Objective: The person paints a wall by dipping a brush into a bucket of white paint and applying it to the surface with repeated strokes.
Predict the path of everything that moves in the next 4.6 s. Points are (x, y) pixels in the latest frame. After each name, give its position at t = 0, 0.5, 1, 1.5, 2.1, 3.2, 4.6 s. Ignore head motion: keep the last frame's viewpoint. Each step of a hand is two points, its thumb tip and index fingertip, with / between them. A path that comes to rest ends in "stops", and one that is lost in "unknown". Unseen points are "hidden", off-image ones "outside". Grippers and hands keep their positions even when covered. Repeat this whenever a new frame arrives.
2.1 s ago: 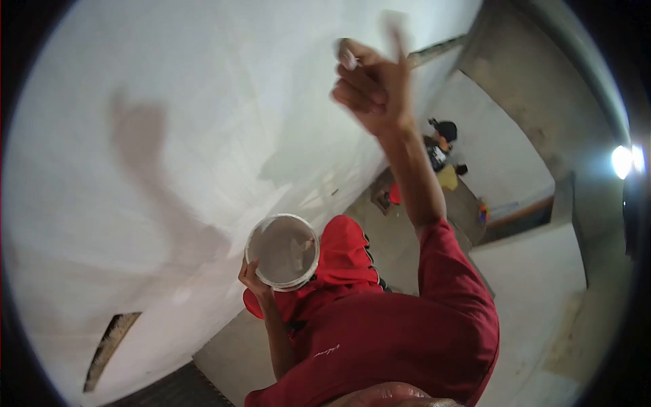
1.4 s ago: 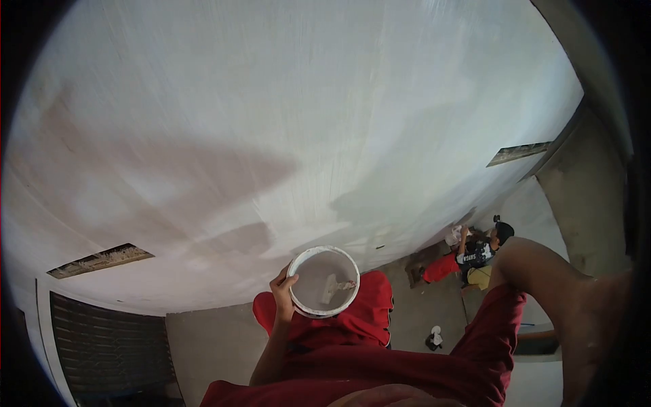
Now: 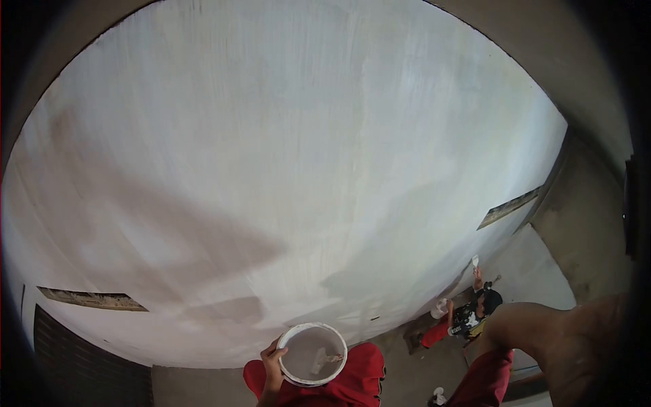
wide paintbrush: (324, 359) (323, 359) (317, 358) (315, 348) (327, 350) (333, 359) (344, 223)

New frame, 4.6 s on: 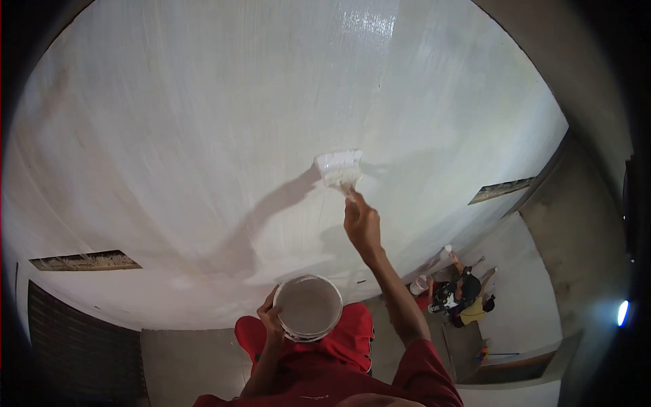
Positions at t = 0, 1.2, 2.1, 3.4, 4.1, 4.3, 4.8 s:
wide paintbrush: (342, 175) (338, 163) outside (379, 133) outside outside outside
right hand: (349, 203)/(352, 188) (338, 195)/(342, 175) (414, 4)/outside (394, 162)/(388, 143) (391, 12)/(386, 7) outside (411, 3)/outside

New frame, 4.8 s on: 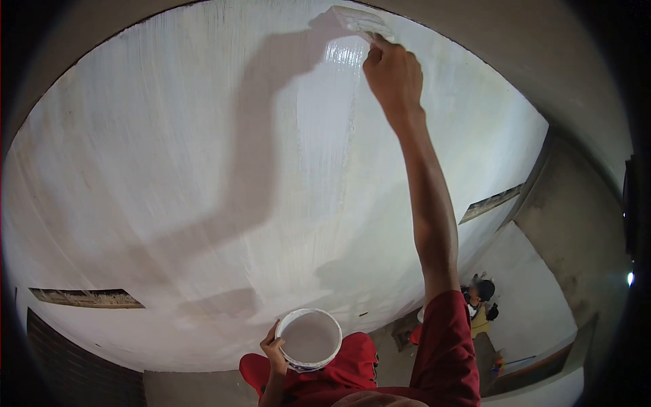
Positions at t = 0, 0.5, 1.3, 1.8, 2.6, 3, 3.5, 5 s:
wide paintbrush: (366, 26) (381, 26) (326, 154) (328, 166) (333, 240) (350, 111) (337, 201) (337, 186)
right hand: (379, 50)/(378, 37) (393, 52)/(391, 41) (341, 190)/(338, 169) (351, 173)/(349, 167) (339, 255)/(339, 242) (375, 114)/(375, 108) (347, 231)/(345, 214) (348, 216)/(347, 205)

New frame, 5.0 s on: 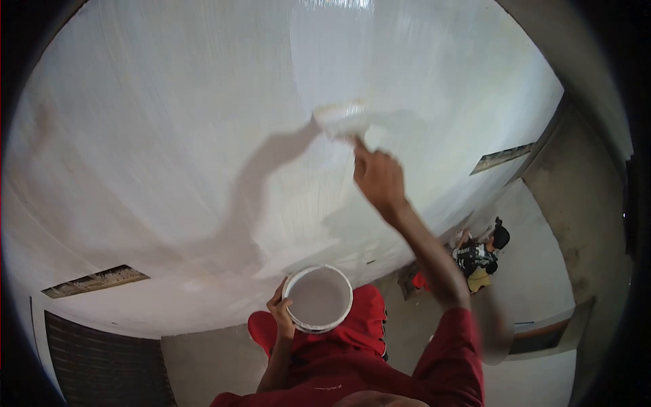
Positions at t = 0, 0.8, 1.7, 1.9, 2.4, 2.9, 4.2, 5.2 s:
wide paintbrush: (345, 123) (362, 115) (334, 177) (331, 237) (361, 151) (341, 164) outside outside
right hand: (359, 158)/(357, 144) (388, 130)/(397, 141) (341, 197)/(338, 205) (335, 247)/(334, 253) (371, 165)/(369, 177) (350, 183)/(343, 193) outside outside

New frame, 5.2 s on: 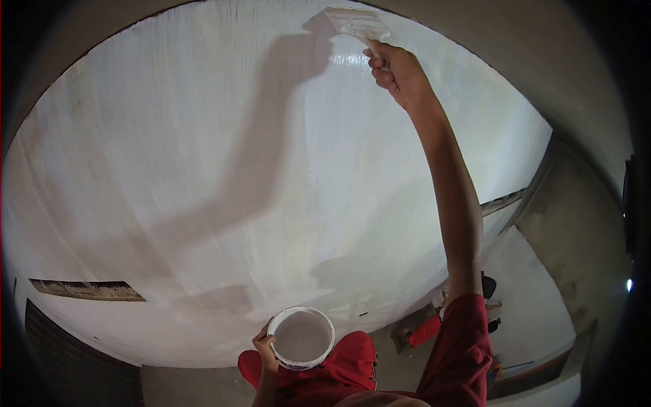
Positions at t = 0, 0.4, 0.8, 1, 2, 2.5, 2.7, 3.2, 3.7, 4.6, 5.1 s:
wide paintbrush: (361, 27) (334, 193) (342, 262) (356, 219) (361, 235) (373, 192) (361, 240) (392, 135) (347, 253) (347, 225) (361, 197)
right hand: (376, 40)/(367, 54) (341, 211)/(336, 223) (340, 273)/(340, 279) (359, 232)/(361, 243) (368, 250)/(364, 261) (373, 215)/(374, 218) (363, 256)/(365, 262) (388, 163)/(387, 171) (350, 260)/(349, 272) (352, 236)/(352, 258) (368, 204)/(369, 217)

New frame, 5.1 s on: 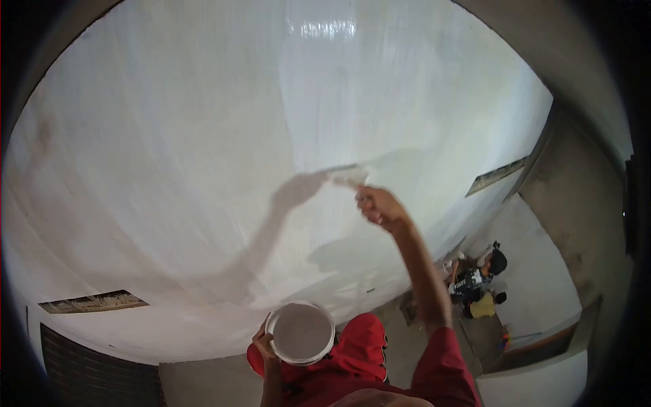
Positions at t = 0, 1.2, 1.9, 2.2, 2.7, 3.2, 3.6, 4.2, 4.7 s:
wide paintbrush: (351, 178) outside (363, 25) outside outside outside outside (296, 39) (314, 182)
right hand: (360, 185)/(362, 200) (383, 3)/outside (382, 34)/(384, 29) outside outside outside outside (316, 69)/(319, 61) (329, 193)/(332, 194)

